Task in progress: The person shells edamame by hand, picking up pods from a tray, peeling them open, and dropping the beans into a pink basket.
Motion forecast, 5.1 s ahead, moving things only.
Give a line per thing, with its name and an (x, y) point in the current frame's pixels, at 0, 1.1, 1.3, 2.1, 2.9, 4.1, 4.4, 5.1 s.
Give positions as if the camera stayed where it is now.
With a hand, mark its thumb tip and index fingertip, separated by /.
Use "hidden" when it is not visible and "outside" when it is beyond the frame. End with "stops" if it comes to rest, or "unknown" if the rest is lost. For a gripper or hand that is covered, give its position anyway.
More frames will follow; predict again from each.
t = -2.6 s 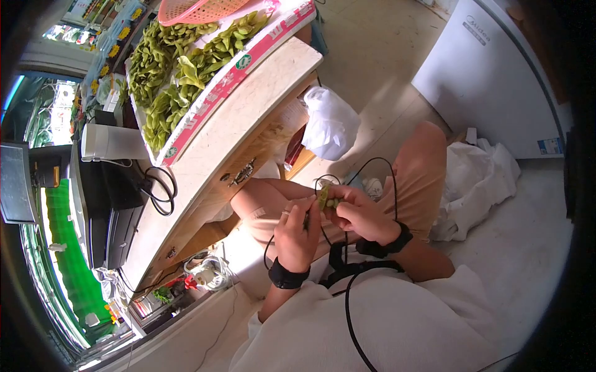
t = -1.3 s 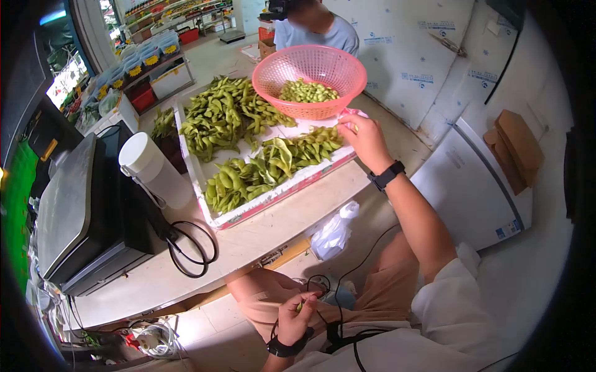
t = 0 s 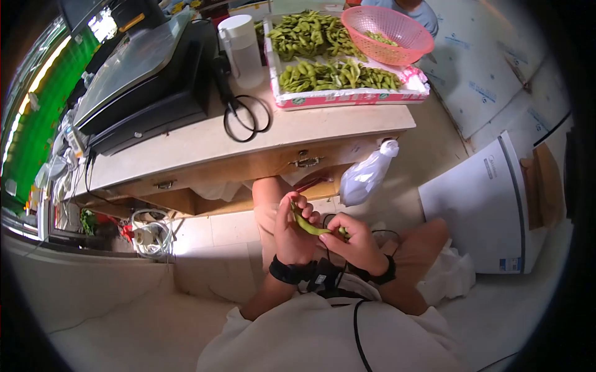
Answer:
long green edamame pod: (309, 226) (348, 221) (351, 219) (315, 195) (324, 201) (330, 210) (341, 171) (389, 111)
left hand: (288, 199)/(294, 197) (347, 230)/(342, 231) (349, 228)/(345, 229) (307, 198)/(308, 198) (318, 204)/(317, 198) (322, 206)/(325, 202) (328, 167)/(330, 168) (390, 56)/(382, 58)
right hand: (323, 238)/(332, 235) (359, 225)/(356, 228) (360, 221)/(359, 224) (320, 197)/(324, 200) (330, 196)/(320, 193) (325, 223)/(321, 224) (346, 204)/(337, 203) (396, 181)/(394, 190)

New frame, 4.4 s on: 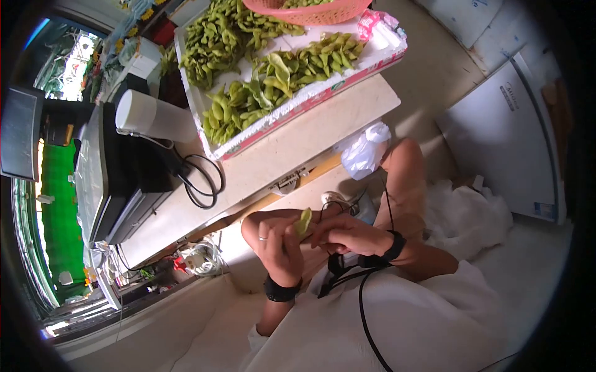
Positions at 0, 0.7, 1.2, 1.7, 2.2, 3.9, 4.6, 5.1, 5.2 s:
long green edamame pod: (304, 222) (312, 133) (316, 60) stops
left hand: (287, 226)/(291, 222) (317, 29)/(308, 36) (329, 78)/(332, 95) (347, 206)/(343, 215) (350, 211)/(345, 216) (283, 260)/(279, 259) (368, 218)/(364, 216) (384, 266)/(386, 250) (371, 267)/(371, 252)
right hand: (326, 243)/(315, 247) (382, 200)/(380, 214) (397, 202)/(395, 216) (447, 182)/(441, 184) (463, 196)/(457, 208) (368, 219)/(367, 223) (443, 163)/(439, 163) (400, 262)/(389, 257) (381, 265)/(367, 259)

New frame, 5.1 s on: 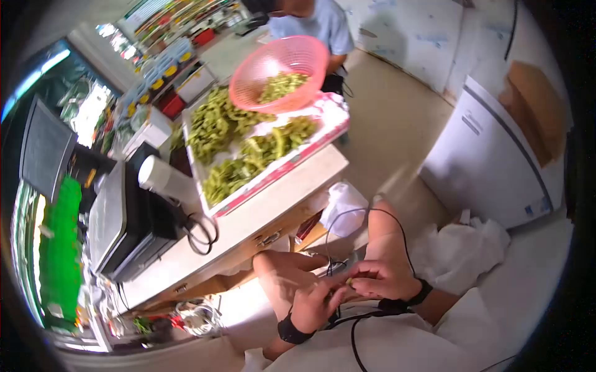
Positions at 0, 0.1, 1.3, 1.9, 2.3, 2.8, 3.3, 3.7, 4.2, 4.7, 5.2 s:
left hand: (343, 290)/(340, 274) (330, 291)/(325, 276) (270, 278)/(276, 271) (277, 260)/(296, 257) (299, 262)/(310, 263) (292, 261)/(291, 258) (292, 259)/(290, 259) (295, 260)/(292, 262) (294, 260)/(293, 260) (304, 263)/(296, 254) (290, 258)/(295, 257)
right hand: (355, 284)/(346, 282) (333, 284)/(323, 282) (248, 50)/(255, 56) (284, 281)/(282, 269) (304, 256)/(307, 253) (300, 255)/(299, 252) (300, 253)/(299, 254) (303, 256)/(303, 257) (304, 255)/(303, 255) (307, 256)/(310, 255) (304, 254)/(305, 256)

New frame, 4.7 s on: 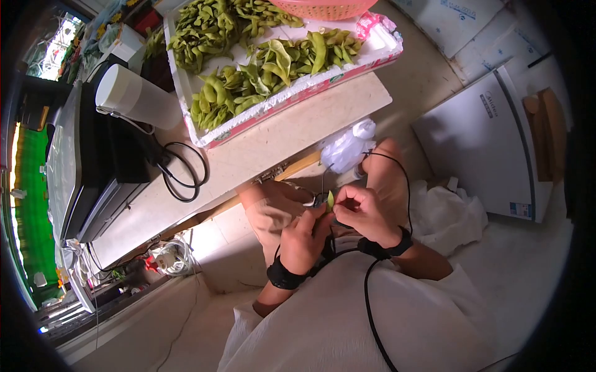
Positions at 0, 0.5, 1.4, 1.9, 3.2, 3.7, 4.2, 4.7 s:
pointed green edamame pod: (330, 201) (325, 202) (324, 202) (334, 207) (386, 33) (373, 34) stops
left hand: (329, 218)/(322, 207) (313, 211)/(318, 210) (318, 214)/(322, 213) (329, 222)/(328, 211) (311, 231)/(306, 204) (333, 234)/(323, 195) (321, 227)/(328, 221) (319, 220)/(321, 216)
right hand: (334, 210)/(337, 208) (332, 208)/(332, 210) (330, 211)/(328, 209) (333, 218)/(329, 211) (392, 37)/(388, 32) (335, 231)/(332, 227) (340, 212)/(336, 201) (333, 217)/(332, 215)

